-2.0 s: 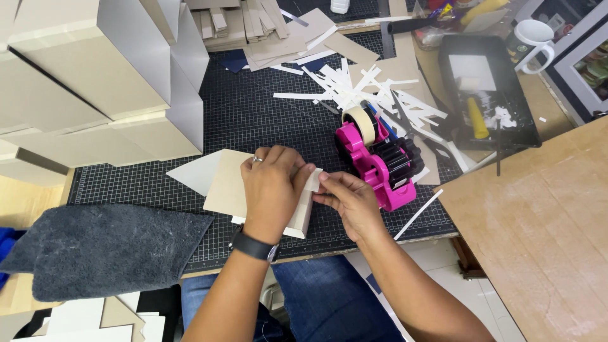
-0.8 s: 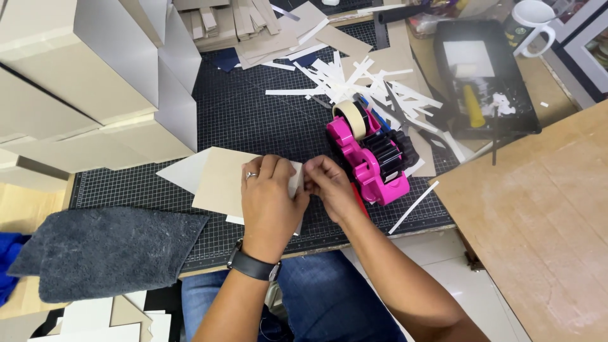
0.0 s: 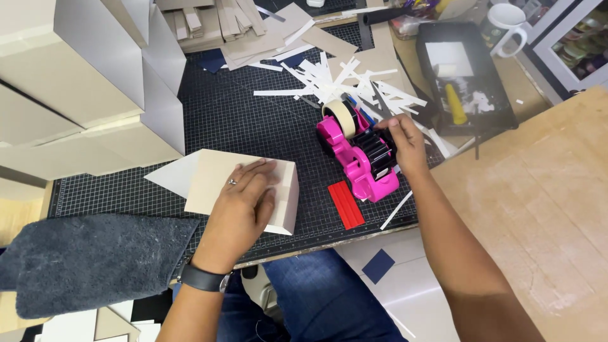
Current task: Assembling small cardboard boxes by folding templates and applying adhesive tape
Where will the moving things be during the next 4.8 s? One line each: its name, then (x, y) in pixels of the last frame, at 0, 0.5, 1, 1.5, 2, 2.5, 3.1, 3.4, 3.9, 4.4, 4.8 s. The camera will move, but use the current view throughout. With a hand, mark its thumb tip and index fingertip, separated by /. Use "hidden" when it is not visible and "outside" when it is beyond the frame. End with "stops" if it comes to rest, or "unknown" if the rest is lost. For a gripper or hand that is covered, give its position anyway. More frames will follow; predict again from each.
red plastic squeegee: (346, 205) (346, 205) (346, 205) (346, 205) (346, 205) (346, 205) (346, 205) (330, 199) (321, 206) (239, 203) (229, 218)
small piece of masking tape: hidden (375, 163) (376, 164) (297, 192) (291, 192) (292, 193) (292, 196) hidden hidden hidden hidden
left hand: (270, 193)/(276, 185) (270, 194)/(274, 185) (269, 193)/(273, 182) (269, 190)/(270, 185) (277, 195)/(273, 182) (281, 182)/(272, 180) (291, 191)/(276, 181) (302, 198)/(279, 173) (295, 200)/(277, 181) (301, 222)/(289, 203) (297, 203)/(296, 196)
right hand: (390, 118)/(380, 125) (371, 124)/(375, 130) (380, 159)/(385, 156) (308, 196)/(303, 193) (300, 195)/(296, 192) (300, 194)/(296, 193) (300, 200)/(315, 196) (329, 212)/(333, 199) (329, 215)/(328, 189) (286, 194)/(281, 174) (285, 215)/(275, 190)

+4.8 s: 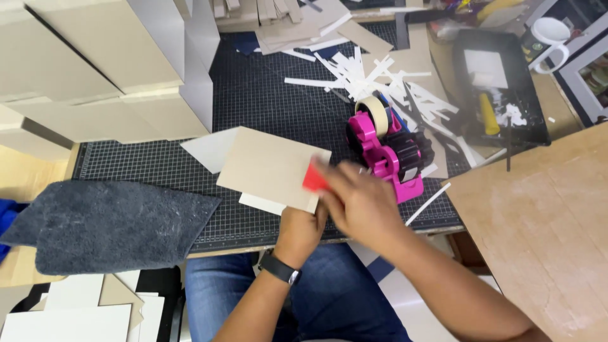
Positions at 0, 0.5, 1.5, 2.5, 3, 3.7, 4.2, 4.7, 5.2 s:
beige cardboard box: (269, 172) (269, 167) (286, 176) (286, 167) (289, 173) (255, 160) (267, 165) (286, 147) (289, 153)
red plastic squeegee: (317, 178) (322, 178) (368, 138) (286, 203) (339, 108) (349, 195) (362, 193) stops
dark gray towel: (114, 226) (114, 226) (114, 226) (114, 226) (114, 226) (114, 226) (114, 226) (114, 226) (95, 223)
left hand: (328, 186)/(326, 179) (328, 187)/(327, 191) (302, 206)/(309, 178) (310, 213)/(325, 186) (306, 219)/(317, 197) (310, 201)/(304, 206) (303, 248)/(306, 214) (259, 203)/(236, 164) (174, 200)/(146, 190)
right hand: (320, 196)/(313, 170) (321, 196)/(309, 169) (347, 142)/(370, 111) (307, 193)/(292, 183) (341, 115)/(352, 81) (339, 207)/(341, 172) (321, 185)/(323, 166) (330, 152)/(333, 132) (324, 137)/(323, 111)

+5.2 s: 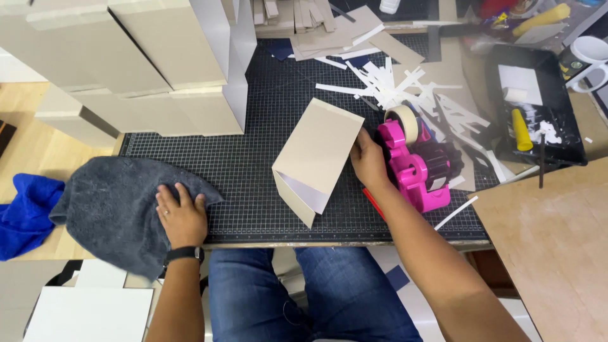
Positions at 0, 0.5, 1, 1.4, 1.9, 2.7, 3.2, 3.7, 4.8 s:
beige cardboard box: (315, 160) (318, 160) (312, 174) (310, 172) (301, 168) (304, 174) (306, 174) (302, 174) (301, 179)
thin dark glue brush: (541, 161) (541, 161) (541, 161) (541, 161) (541, 161) (552, 151) (557, 146) (580, 152) (421, 255)
dark gray towel: (133, 214) (155, 201) stops
left hand: (204, 198)/(179, 187) (338, 162)/(345, 153) (354, 166)/(352, 157) (367, 190)/(357, 174) (359, 169)/(349, 162) (356, 175)/(348, 170) (361, 165)/(348, 164) (359, 156)/(347, 164) (358, 164)/(359, 165)
right hand: (350, 146)/(351, 122) (304, 227)/(312, 205) (369, 197)/(360, 195) (356, 192)/(351, 185) (466, 141)/(448, 136) (530, 138)/(529, 134) (559, 146)/(559, 145) (585, 143)/(575, 146) (414, 259)/(405, 248)

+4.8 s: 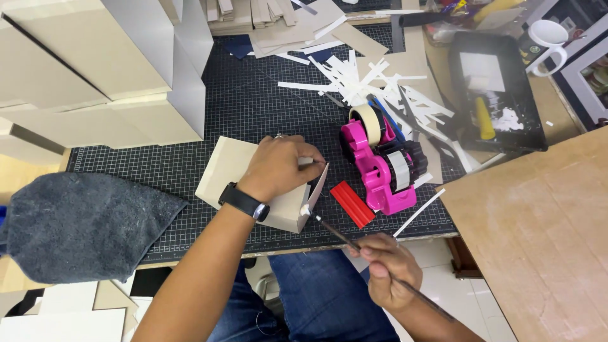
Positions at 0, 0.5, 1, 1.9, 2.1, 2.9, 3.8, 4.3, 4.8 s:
beige cardboard box: (261, 185) (262, 185) (262, 184) (261, 184) (261, 184) (260, 184) (270, 191) (272, 191) (274, 167)
thin dark glue brush: (380, 266) (387, 267) (397, 248) (410, 203) (409, 197) (526, 148) (509, 154) stops
left hand: (321, 167)/(322, 167) (322, 169)/(322, 168) (323, 168)/(322, 170) (322, 171)/(323, 167) (323, 172)/(323, 166) (324, 165)/(324, 164) (326, 178)/(336, 166) (329, 179)/(336, 170) (327, 154)/(337, 142)
right hand: (375, 268)/(367, 256) (378, 265)/(370, 256) (388, 251)/(379, 247) (409, 205)/(393, 198) (408, 198)/(394, 193) (545, 136)/(543, 139) (321, 278)/(283, 234) (320, 262)/(307, 246) (322, 222)/(330, 214)

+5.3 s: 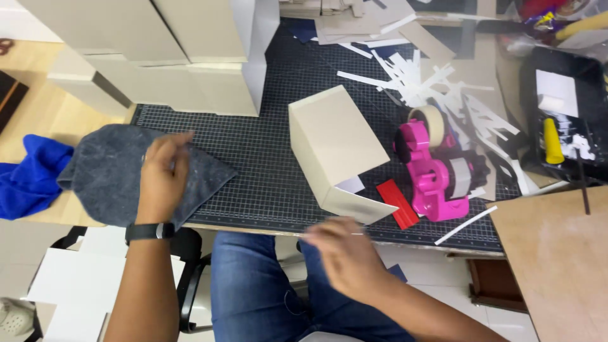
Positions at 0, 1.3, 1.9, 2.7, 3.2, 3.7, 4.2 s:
beige cardboard box: (337, 152) (336, 148) (335, 143) (334, 138) (331, 137) stops
left hand: (183, 155)/(195, 138) (336, 203)/(333, 150) (340, 186)/(344, 155) (338, 180)/(347, 153) (338, 180)/(346, 156) (336, 184)/(345, 159) (335, 189)/(343, 162)
right hand: (324, 241)/(307, 230) (382, 212)/(396, 185) (375, 179)/(381, 152) (369, 173)/(379, 146) (368, 173)/(376, 150) (365, 173)/(372, 154) (364, 175)/(369, 158)

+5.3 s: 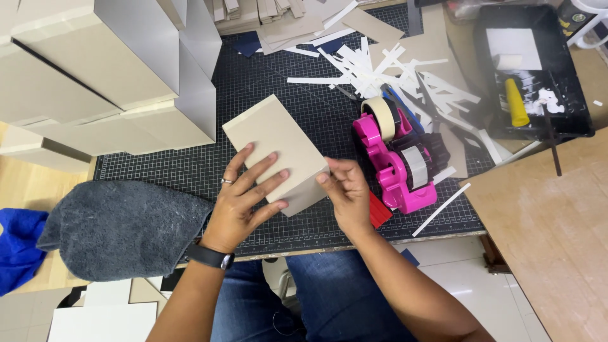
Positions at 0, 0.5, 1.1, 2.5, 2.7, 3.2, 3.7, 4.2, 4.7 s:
left hand: (289, 203)/(290, 175) (291, 198)/(290, 170) (291, 197)/(290, 170) (291, 199)/(291, 171) (291, 199)/(292, 171) (281, 194)/(290, 172) (280, 205)/(289, 170) (280, 208)/(288, 172) (282, 182)/(288, 173)

